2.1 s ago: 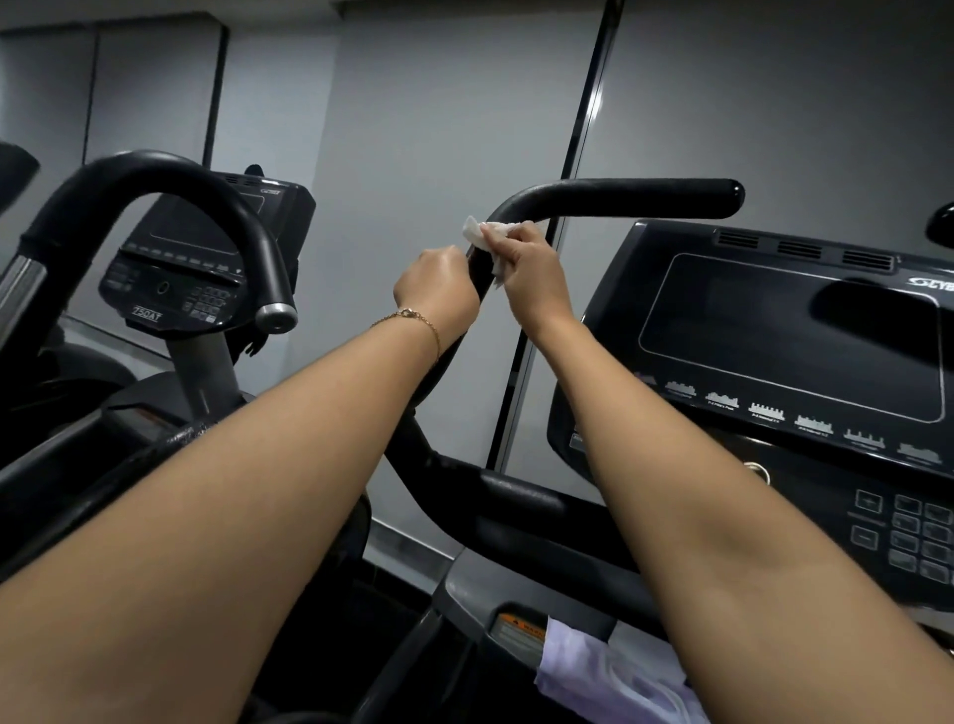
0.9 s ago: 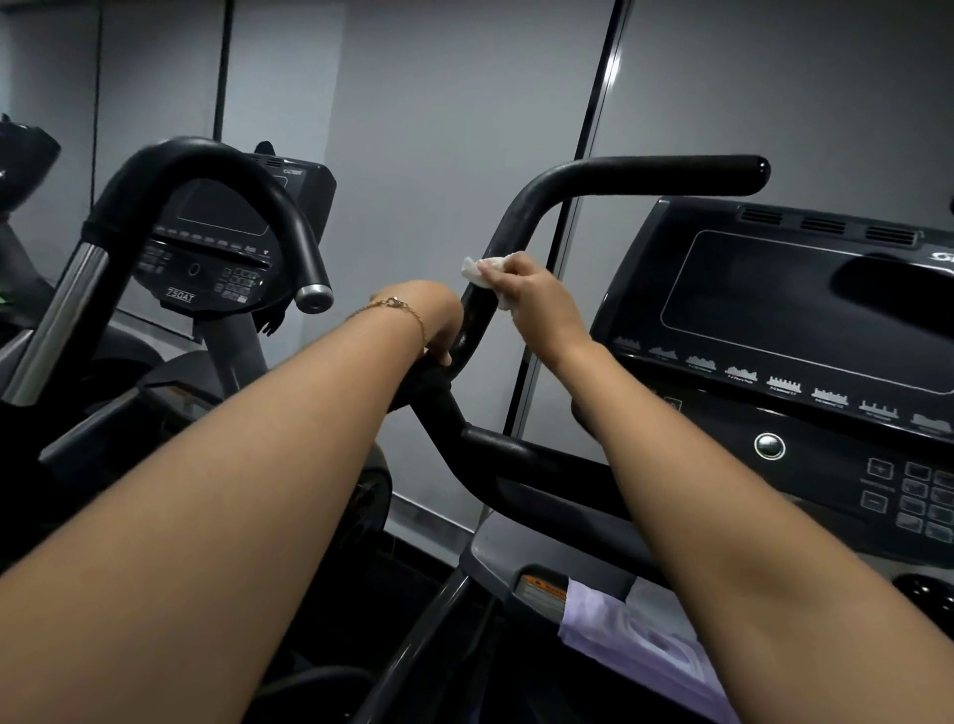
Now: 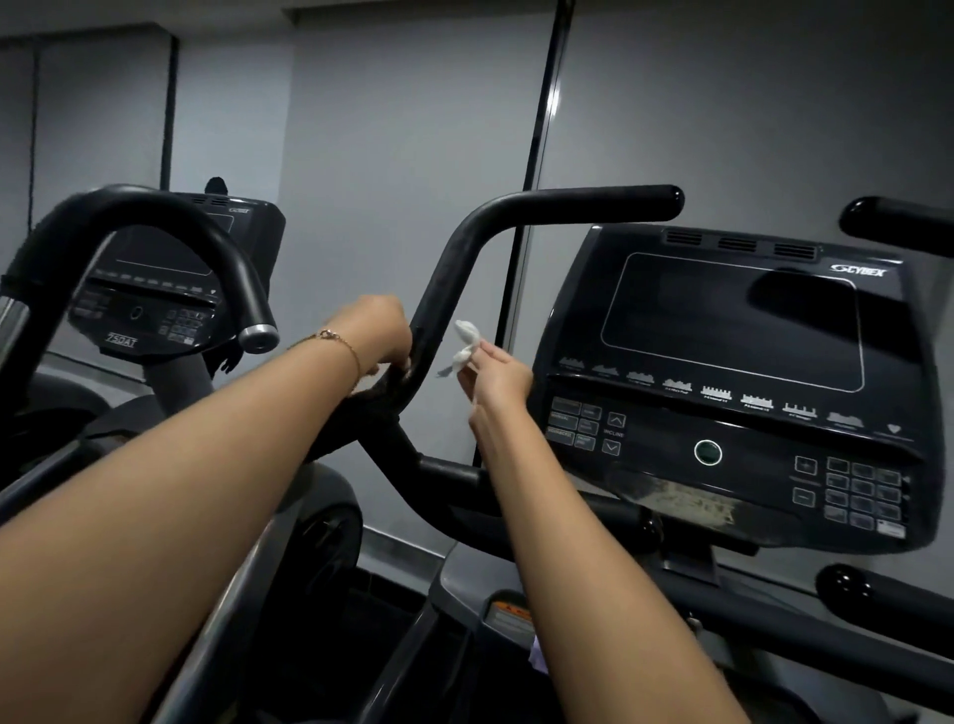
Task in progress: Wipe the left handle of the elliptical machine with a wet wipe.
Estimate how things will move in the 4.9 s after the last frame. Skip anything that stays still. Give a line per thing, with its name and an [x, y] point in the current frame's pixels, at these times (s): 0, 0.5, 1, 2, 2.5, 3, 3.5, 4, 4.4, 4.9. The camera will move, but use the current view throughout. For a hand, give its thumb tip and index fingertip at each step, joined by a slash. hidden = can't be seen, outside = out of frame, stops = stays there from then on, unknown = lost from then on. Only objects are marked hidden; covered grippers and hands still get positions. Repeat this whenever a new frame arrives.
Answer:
white wet wipe: [464, 348] [472, 273] [451, 318] [407, 349] [397, 380] [403, 339] [430, 269] [398, 348] [363, 424] [386, 406]
left hand: [405, 362]/[387, 343] [409, 334]/[408, 334] [402, 334]/[406, 337] [371, 404]/[346, 400] [373, 402]/[345, 397] [377, 397]/[348, 390] [375, 401]/[349, 395] [379, 401]/[341, 390] [313, 421]/[289, 376] [304, 425]/[284, 388]
right hand: [466, 354]/[458, 336] [469, 276]/[451, 270] [459, 329]/[442, 333] [430, 361]/[405, 332] [391, 390]/[383, 410] [414, 346]/[391, 327] [450, 272]/[432, 261] [387, 359]/[409, 369] [355, 411]/[340, 382] [384, 389]/[370, 381]

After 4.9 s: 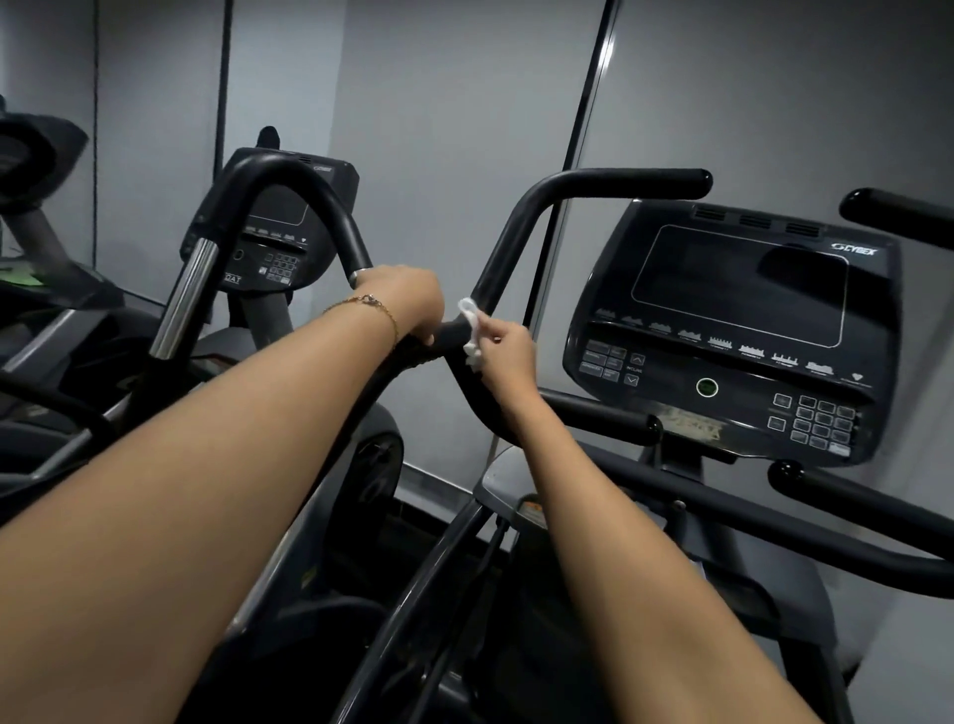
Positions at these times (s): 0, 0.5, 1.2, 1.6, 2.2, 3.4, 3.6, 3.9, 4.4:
white wet wipe: [471, 331] [455, 358] [444, 362] [443, 357] [442, 370] [411, 346] [442, 327] [455, 318] [422, 310]
left hand: [427, 335]/[410, 312] [431, 338]/[412, 323] [433, 338]/[415, 325] [431, 333]/[409, 321] [397, 328]/[387, 318] [364, 380]/[371, 376] stops
right hand: [472, 319]/[460, 313] [455, 364]/[460, 351] [438, 367]/[441, 359] [434, 370]/[435, 356] [446, 377]/[442, 351] [421, 357]/[406, 325] [434, 327]/[432, 316] [450, 314]/[456, 321] [448, 317]/[420, 324]

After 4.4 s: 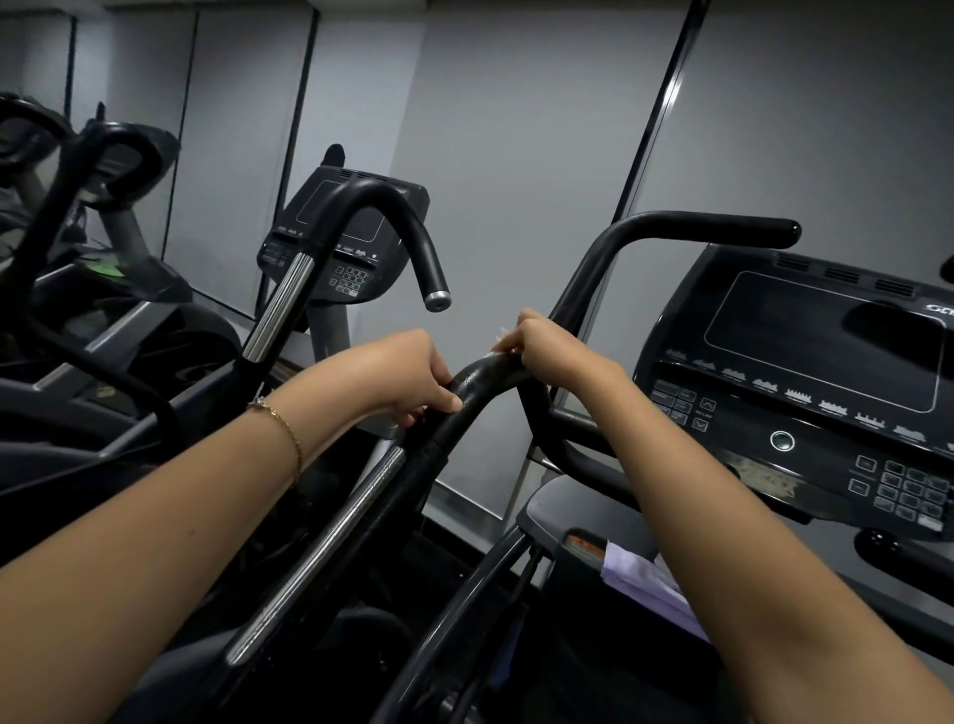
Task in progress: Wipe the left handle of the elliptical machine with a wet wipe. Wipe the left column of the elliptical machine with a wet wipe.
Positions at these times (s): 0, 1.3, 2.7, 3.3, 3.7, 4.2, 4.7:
white wet wipe: [502, 337] [486, 379] [438, 440] [468, 376] [453, 380] [470, 356] [440, 373]
left hand: [457, 401]/[459, 398] [437, 456]/[407, 448] [433, 458]/[409, 450] [435, 457]/[410, 452] [425, 442]/[408, 430] [427, 440]/[411, 410] [424, 450]/[417, 433]
right hand: [527, 347]/[498, 351] [501, 415]/[496, 357] [443, 450]/[424, 425] [473, 388]/[457, 362] [459, 398]/[444, 373] [488, 360]/[458, 345] [433, 377]/[440, 361]

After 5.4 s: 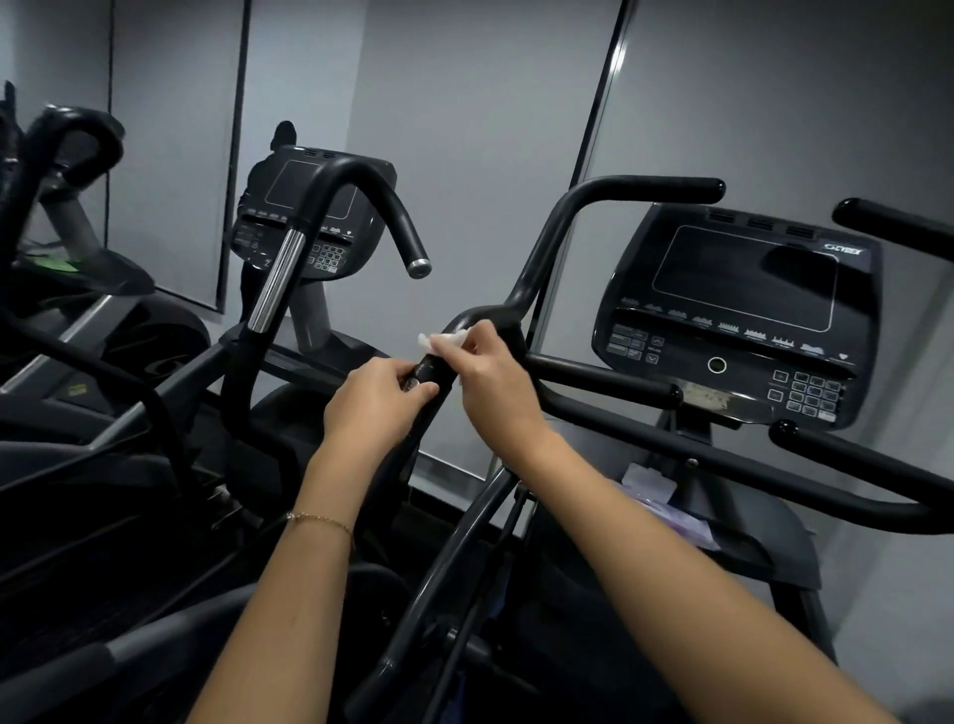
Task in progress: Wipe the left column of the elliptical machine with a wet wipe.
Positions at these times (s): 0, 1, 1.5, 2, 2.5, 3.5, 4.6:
white wet wipe: [441, 340] [448, 356] [461, 338] [475, 325] [470, 324] [475, 372] [416, 400]
left hand: [434, 378]/[429, 374] [434, 379]/[414, 374] [443, 379]/[419, 360] [439, 389]/[411, 382] [441, 387]/[419, 369] [421, 407]/[391, 395] [390, 474]/[363, 467]
right hand: [446, 361]/[428, 336] [463, 377]/[437, 341] [478, 360]/[447, 320] [481, 348]/[466, 309] [484, 346]/[459, 304] [486, 360]/[472, 345] [410, 400]/[392, 417]

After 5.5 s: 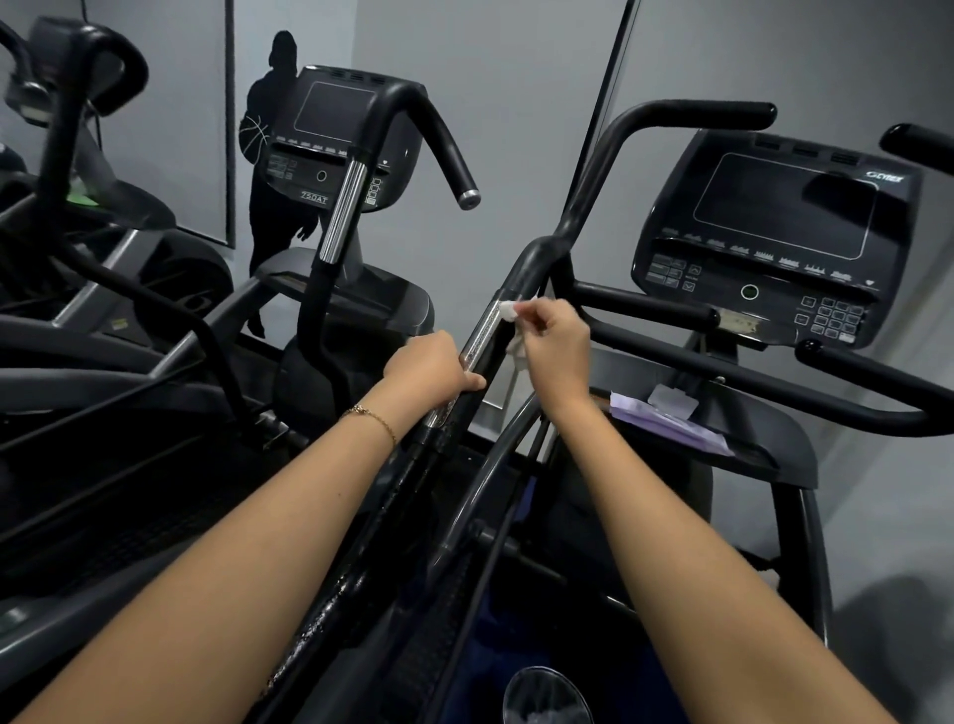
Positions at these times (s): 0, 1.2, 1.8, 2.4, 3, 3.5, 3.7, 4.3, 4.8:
white wet wipe: [513, 325] [491, 351] [482, 365] [464, 391] [471, 377] [468, 389] [452, 414] [450, 399] [417, 312]
left hand: [485, 377]/[456, 372] [463, 412]/[445, 378] [445, 447]/[437, 406] [448, 443]/[430, 411] [448, 439]/[430, 417] [444, 440]/[431, 419] [440, 447]/[426, 424] [434, 387]/[447, 374] [409, 299]/[413, 302]
right hand: [522, 316]/[512, 312] [494, 348]/[485, 342] [484, 376]/[476, 363] [475, 404]/[463, 391] [484, 380]/[469, 369] [466, 395]/[462, 386] [460, 421]/[453, 406] [457, 382]/[448, 369] [541, 287]/[538, 242]

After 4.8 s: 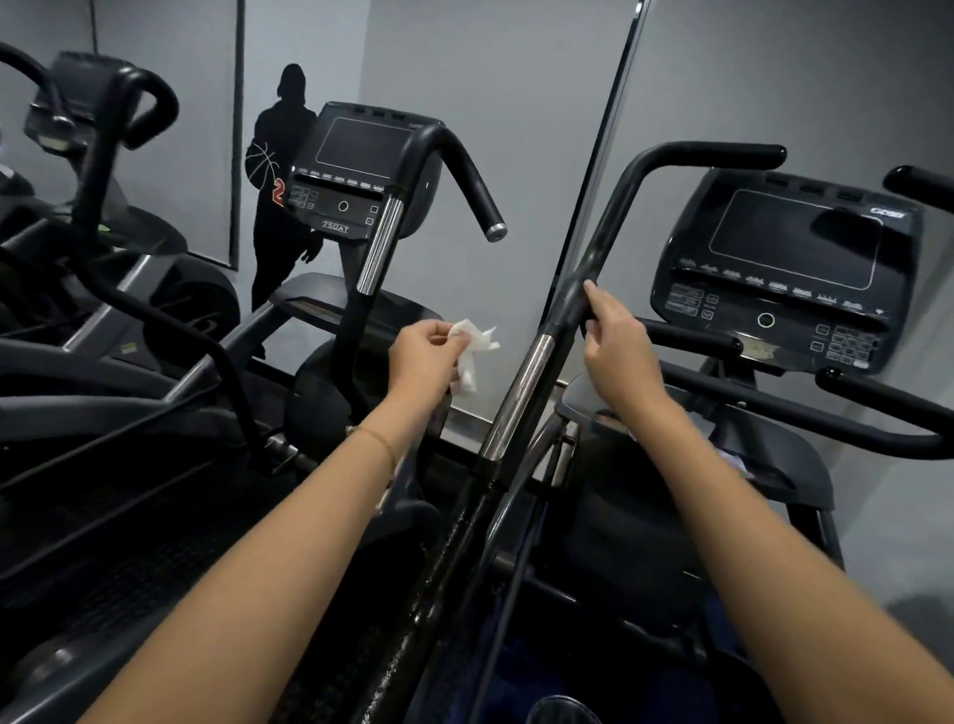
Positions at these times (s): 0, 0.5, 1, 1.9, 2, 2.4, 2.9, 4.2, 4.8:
white wet wipe: [471, 346] [543, 329] [547, 335] [542, 348] [544, 346] [524, 384] [525, 383] [517, 392] [529, 338]
left hand: [464, 334]/[467, 338] [545, 322]/[550, 341] [559, 336]/[543, 335] [551, 355]/[549, 373] [555, 351]/[553, 368] [528, 387]/[521, 394] [527, 384]/[520, 391] [526, 392]/[521, 401] [537, 337]/[537, 346]
right hand: [591, 323]/[586, 280] [600, 337]/[566, 291] [601, 342]/[566, 292] [597, 349]/[567, 291] [601, 349]/[566, 293] [589, 367]/[560, 308] [592, 368]/[560, 308] [598, 368]/[561, 308] [604, 366]/[557, 310]

